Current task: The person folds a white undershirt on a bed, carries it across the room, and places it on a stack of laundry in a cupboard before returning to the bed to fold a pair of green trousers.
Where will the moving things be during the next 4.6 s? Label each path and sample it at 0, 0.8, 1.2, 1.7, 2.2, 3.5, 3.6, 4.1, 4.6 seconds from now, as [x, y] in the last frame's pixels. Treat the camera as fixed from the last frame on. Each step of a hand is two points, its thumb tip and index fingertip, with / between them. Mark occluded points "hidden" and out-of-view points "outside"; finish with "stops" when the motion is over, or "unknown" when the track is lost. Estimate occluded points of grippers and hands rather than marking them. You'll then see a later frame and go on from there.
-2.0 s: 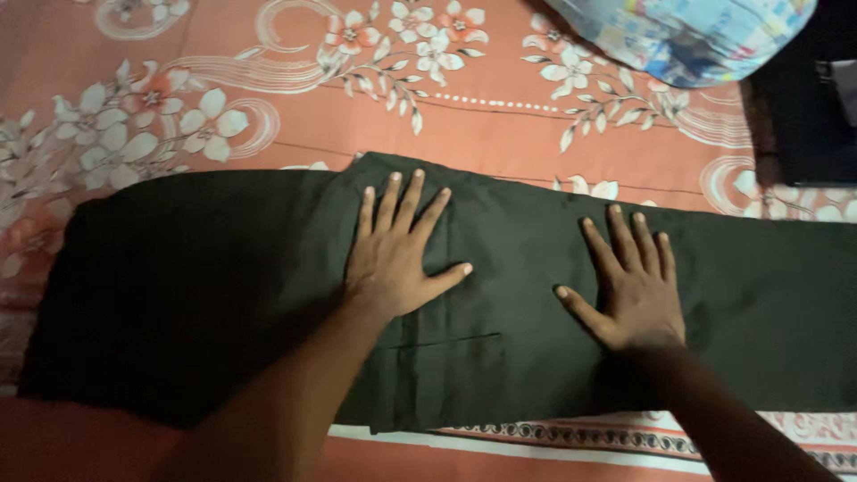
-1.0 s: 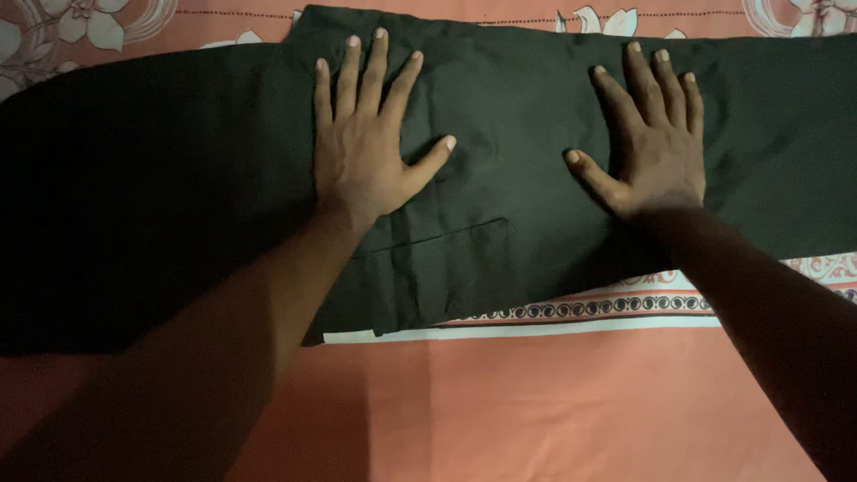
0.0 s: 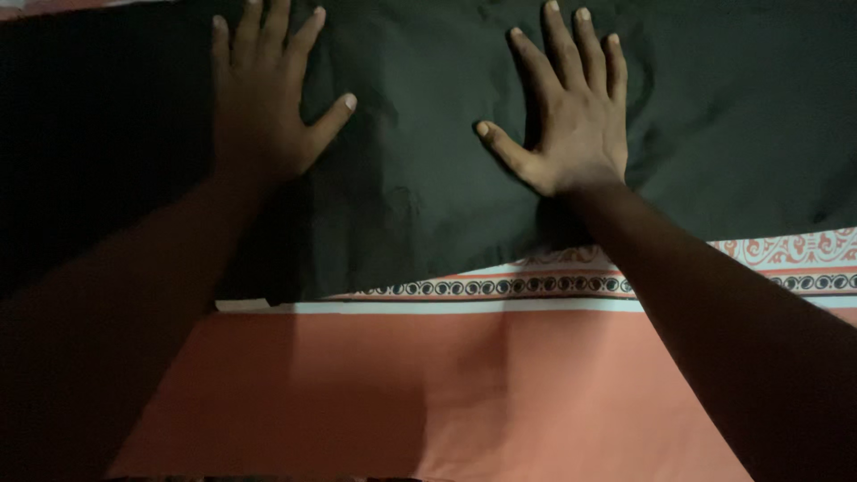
dark green trousers: [402, 141] [402, 141] [402, 141] [402, 141] [402, 141] [417, 151] [414, 151] [415, 153] [426, 149]
left hand: [350, 99]/[311, 18] [467, 101]/outside [492, 118]/[472, 19] [497, 103]/[497, 6] [492, 92]/outside [734, 121]/[741, 22] [734, 122]/[743, 19] [733, 123]/[741, 21] [733, 124]/[737, 26]
right hand: [478, 131]/[517, 35] [486, 125]/[524, 29] [491, 124]/[522, 21] [502, 120]/[544, 15] [647, 109]/[672, 8] outside outside outside outside

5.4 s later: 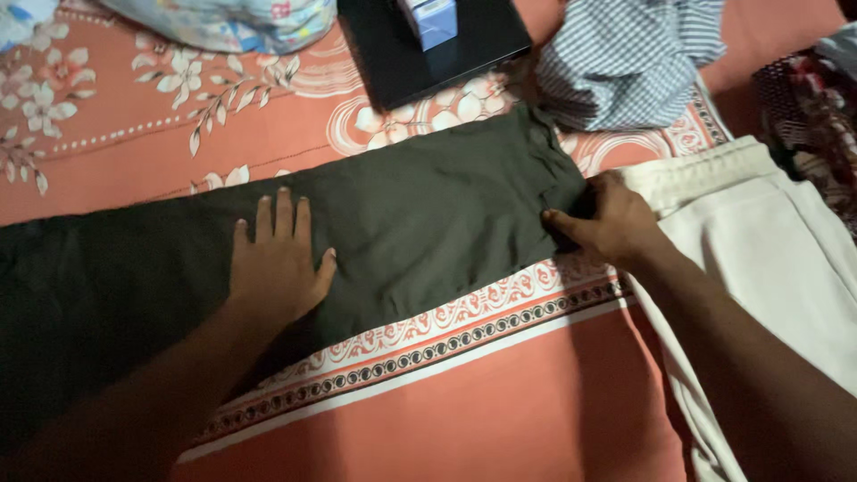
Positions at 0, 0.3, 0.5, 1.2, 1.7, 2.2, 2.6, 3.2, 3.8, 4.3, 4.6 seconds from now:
dark green trousers: [154, 315] [203, 299] [224, 277] [221, 272] [135, 309] [118, 307] [176, 290] [226, 271] [232, 198] [234, 186] [200, 223]
left hand: [328, 255]/[300, 197] [481, 225]/[471, 188] [541, 266]/[523, 228] [536, 247]/[540, 238] [538, 251]/[540, 237] [538, 252]/[548, 230] [573, 263]/[560, 235] [542, 140]/[530, 99] [553, 116]/[555, 102] [556, 113]/[544, 101] [557, 95]/[539, 70]
right hand: [550, 216]/[593, 199] [558, 219]/[597, 208] [570, 221]/[602, 203] [574, 223]/[614, 177] [570, 220]/[613, 178] [576, 216]/[607, 179] [587, 217]/[626, 171] [591, 216]/[616, 174] [601, 211]/[632, 161] [615, 209]/[637, 154] [603, 206]/[630, 155]

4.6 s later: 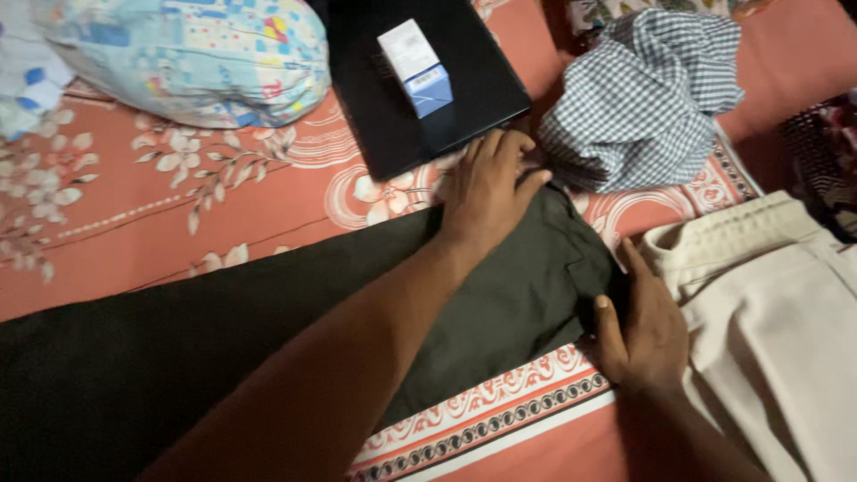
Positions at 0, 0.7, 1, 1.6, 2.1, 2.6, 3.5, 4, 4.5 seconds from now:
dark green trousers: [154, 375] [117, 416] [118, 417] [89, 395] [76, 395] [88, 392] [90, 399] stops
left hand: [547, 176]/[526, 150] [494, 273]/[475, 238] [428, 255]/[428, 237] [230, 289]/[234, 265] [147, 338]/[158, 340] [134, 335]/[67, 301] [236, 374]/[190, 291] stops
right hand: [603, 296]/[629, 242] [548, 306]/[585, 259] [499, 306]/[548, 253] [256, 428]/[213, 359] [177, 463]/[152, 425] [194, 412]/[207, 379] [256, 342]/[255, 275] [243, 321]/[254, 240] [245, 303]/[257, 226]

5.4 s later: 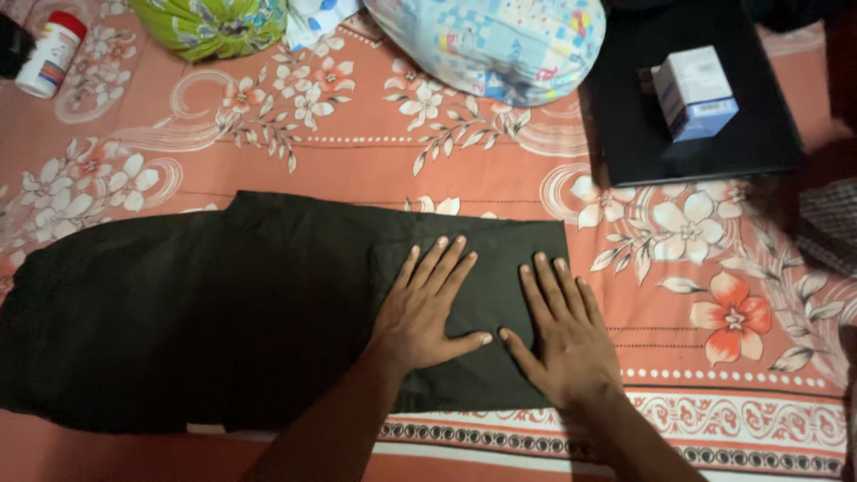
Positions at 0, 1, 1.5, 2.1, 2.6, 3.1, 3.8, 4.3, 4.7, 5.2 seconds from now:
left hand: [486, 339]/[468, 253] [485, 337]/[467, 251] [485, 343]/[469, 254] [460, 345]/[442, 273] [467, 386]/[434, 281] [479, 392]/[443, 283] [493, 318]/[465, 237] [528, 299]/[529, 234] [530, 296]/[544, 240] [532, 292]/[530, 240]
right hand: [500, 335]/[526, 267] [502, 351]/[530, 284] [497, 360]/[525, 291] [488, 366]/[516, 298] [487, 365]/[513, 296] [491, 364]/[518, 295] [488, 364]/[517, 292] [491, 364]/[524, 293] [491, 364]/[526, 294] [504, 361]/[524, 303]

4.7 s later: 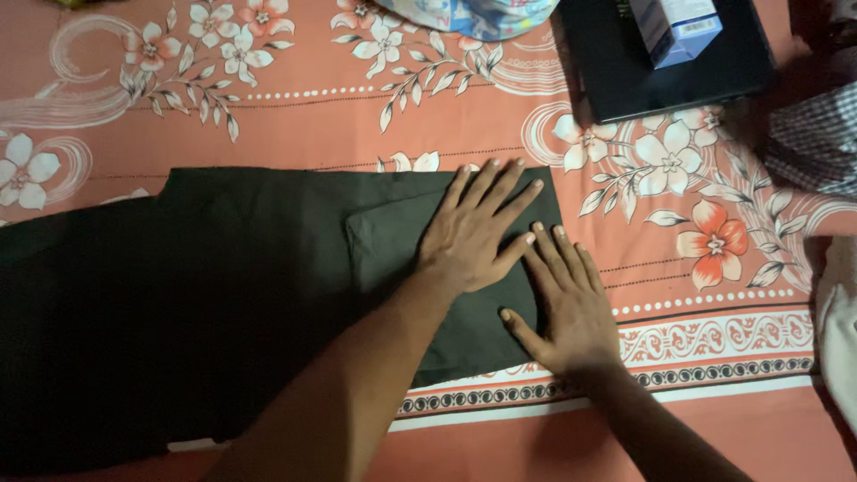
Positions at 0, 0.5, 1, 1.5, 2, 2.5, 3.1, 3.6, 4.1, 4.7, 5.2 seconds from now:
dark green trousers: [248, 305] [248, 305] [234, 280] [148, 319] [117, 323] [147, 311] [41, 316] stops
left hand: [530, 238]/[538, 177] [532, 234]/[524, 179] [523, 203]/[486, 181] [308, 183]/[322, 176] [155, 239]/[166, 219] [182, 275]/[134, 248] [206, 260]/[159, 193] [233, 260]/[194, 180] [225, 267]/[185, 184] [266, 234]/[257, 179] [278, 245]/[270, 182]
right hand: [501, 313]/[529, 238] [514, 307]/[526, 247] [529, 249]/[552, 243] [290, 284]/[301, 231] [221, 260]/[220, 192] [232, 275]/[233, 205] [239, 266]/[246, 185] [241, 256]/[248, 173] [231, 250]/[240, 172] [236, 295]/[255, 226] [230, 325]/[258, 247]

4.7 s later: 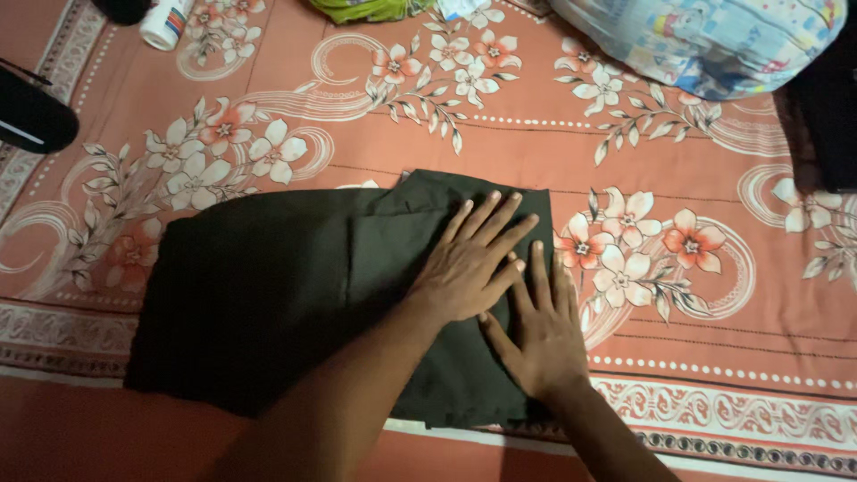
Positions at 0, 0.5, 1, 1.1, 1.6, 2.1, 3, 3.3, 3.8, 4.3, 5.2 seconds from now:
dark green trousers: [348, 301] [348, 301] [348, 301] [348, 301] [348, 301] [348, 301] [348, 301] [348, 301] [348, 301] [348, 301] [367, 312]
left hand: [521, 266]/[531, 214] [525, 278]/[534, 218] [526, 273]/[530, 211] [527, 276]/[529, 217] [508, 303]/[487, 233] [526, 315]/[493, 232] [533, 338]/[486, 237] [509, 354]/[495, 256] [493, 363]/[484, 268] [495, 364]/[482, 265] [482, 376]/[476, 274]
right hand: [483, 317]/[515, 256] [478, 345]/[520, 277] [470, 347]/[523, 278] [472, 346]/[526, 277] [506, 310]/[520, 275] [514, 265]/[525, 216] [497, 264]/[510, 203] [493, 307]/[517, 243] [490, 342]/[514, 277] [490, 361]/[511, 293] [544, 325]/[558, 324]

